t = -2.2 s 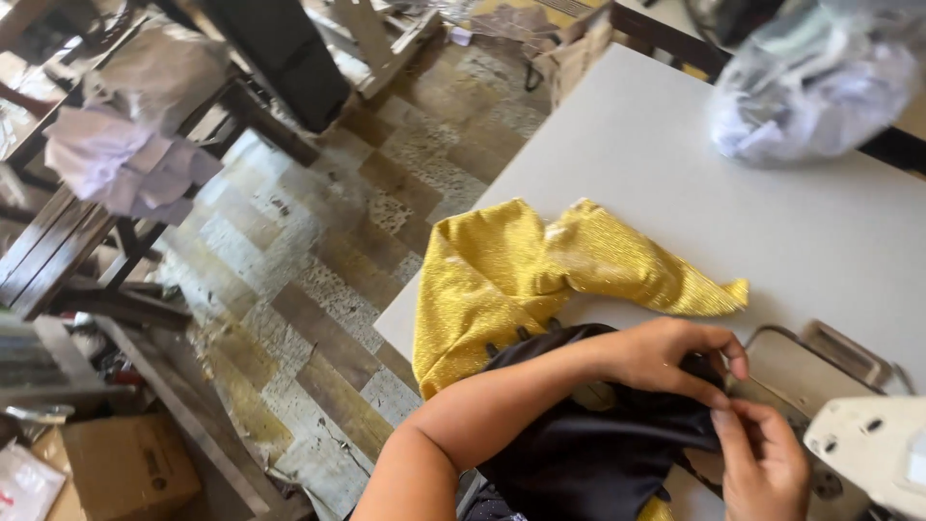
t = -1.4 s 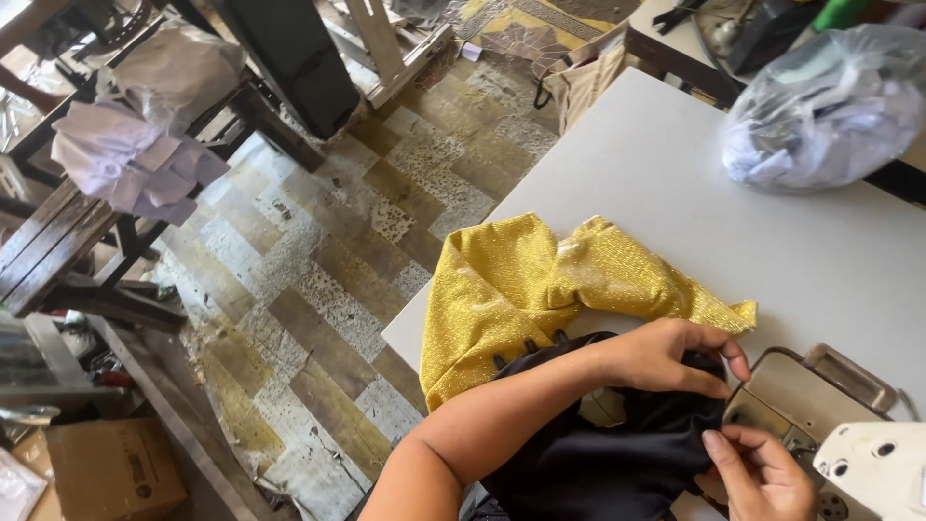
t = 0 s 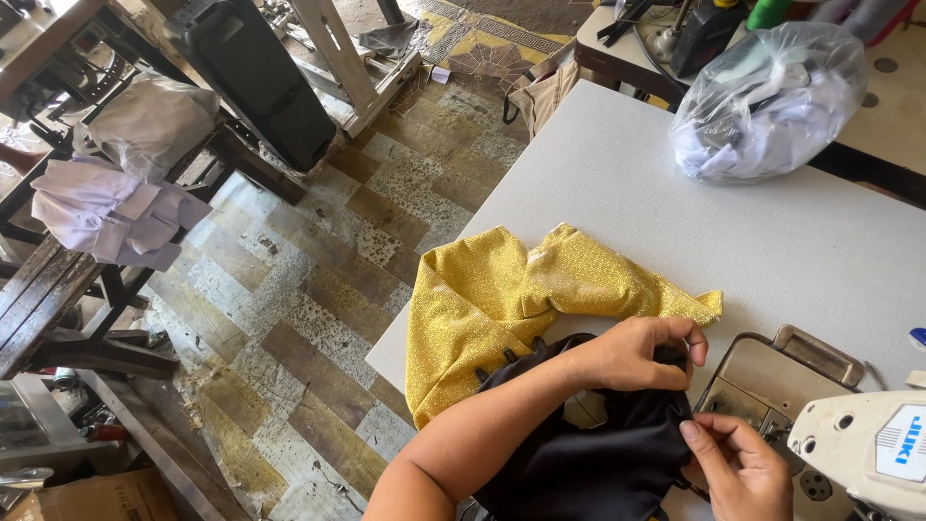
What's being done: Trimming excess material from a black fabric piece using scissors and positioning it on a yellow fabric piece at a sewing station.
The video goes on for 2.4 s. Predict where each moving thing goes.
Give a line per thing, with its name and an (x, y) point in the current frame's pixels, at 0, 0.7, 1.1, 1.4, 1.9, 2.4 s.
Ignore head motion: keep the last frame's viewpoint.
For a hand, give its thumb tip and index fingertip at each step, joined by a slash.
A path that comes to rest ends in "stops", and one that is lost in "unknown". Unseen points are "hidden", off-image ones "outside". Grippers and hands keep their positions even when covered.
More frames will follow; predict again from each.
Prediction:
left hand: (682, 381)/(697, 364) (696, 388)/(703, 360) (683, 385)/(702, 356) (687, 399)/(705, 371) (683, 385)/(700, 362) (669, 352)/(683, 330)
right hand: (690, 424)/(690, 419) (692, 422)/(694, 420) (699, 425)/(701, 430) (706, 420)/(704, 414) (678, 427)/(687, 415) (670, 419)/(679, 406)

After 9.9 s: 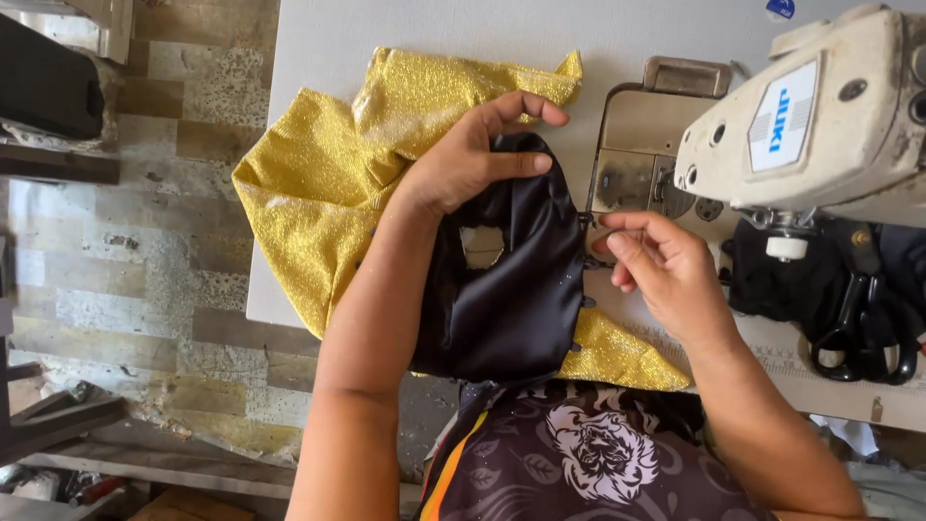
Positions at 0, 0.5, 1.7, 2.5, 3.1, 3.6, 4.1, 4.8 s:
black satin fabric piece: (509, 282) (514, 291) (525, 309) (505, 295) (503, 295) (542, 333) (567, 274) (529, 289)
left hand: (551, 166)/(560, 123) (553, 160)/(576, 127) (503, 235)/(503, 248) (619, 276)/(616, 260) (617, 269)/(613, 279) (616, 306)/(606, 279) (626, 257)/(621, 247) (600, 258)/(584, 245)
right hand: (613, 244)/(603, 226) (602, 289)/(605, 279) (647, 265)/(640, 289) (658, 271)/(654, 279) (636, 282)/(636, 280) (633, 294)/(637, 286) (636, 267)/(643, 271) (620, 262)/(617, 252)

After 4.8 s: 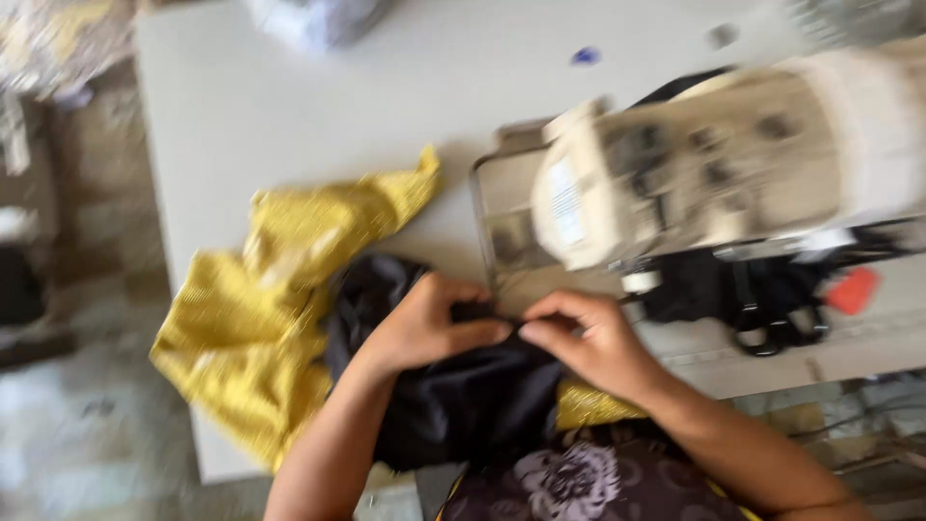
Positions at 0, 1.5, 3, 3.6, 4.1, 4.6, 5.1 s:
black satin fabric piece: (449, 384) (451, 388) (443, 387) (446, 391) (445, 392) (456, 395) (488, 393)
black-handled tailor scissors: (760, 297) (771, 361) (651, 342) (650, 339) (639, 337) (744, 343) (799, 285)
left hand: (500, 335)/(485, 325) (506, 330)/(513, 321) (502, 350)/(515, 332) (505, 362)/(512, 340) (505, 365)/(506, 349) (507, 361)/(506, 340) (522, 337)/(520, 332)
right hand: (525, 328)/(521, 318) (809, 440)/(815, 357) (684, 372)/(683, 333) (690, 387)/(685, 321) (680, 381)/(673, 319) (779, 413)/(789, 336) (789, 317)/(795, 286)

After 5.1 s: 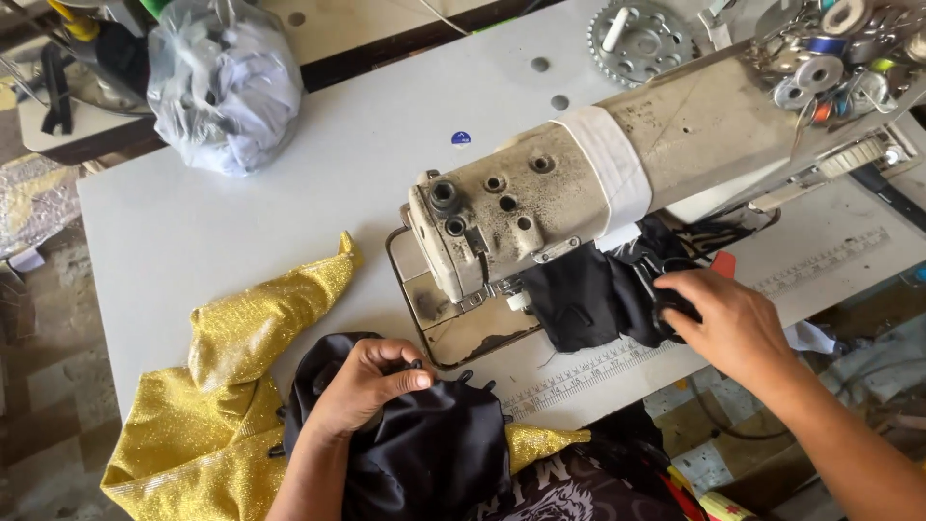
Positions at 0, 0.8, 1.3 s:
black satin fabric piece: (412, 441) (394, 463) (356, 455)
glittery yellow fabric piece: (210, 405) (210, 405) (174, 434)
black-handled tailor scissors: (658, 282) (602, 302) (602, 302)
left hand: (432, 382)/(432, 379) (414, 403)/(409, 385) (365, 343)/(354, 325)
right hand: (669, 311)/(661, 284) (467, 435)/(455, 396) (461, 430)/(462, 430)

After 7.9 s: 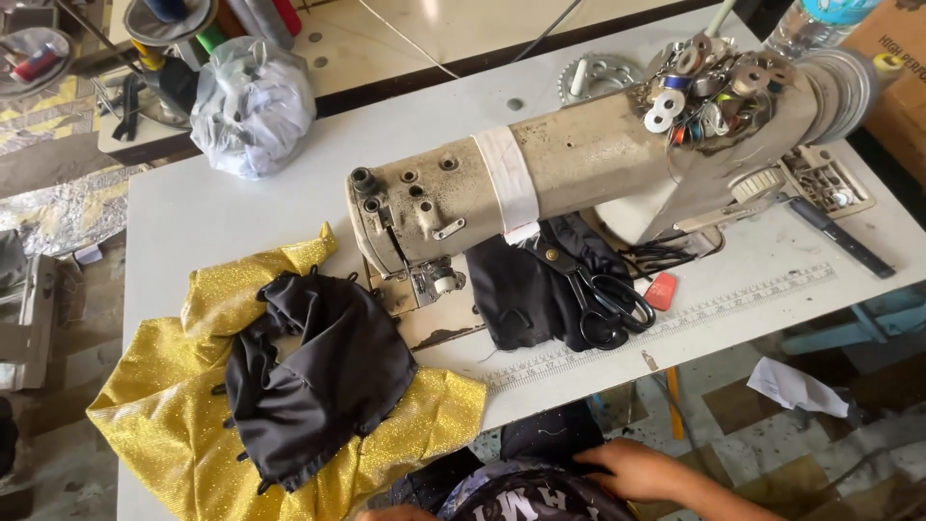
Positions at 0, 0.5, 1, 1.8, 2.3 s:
right hand: (585, 476)/(572, 459) (617, 487)/outside (580, 519)/outside (587, 520)/outside (547, 482)/(561, 509)

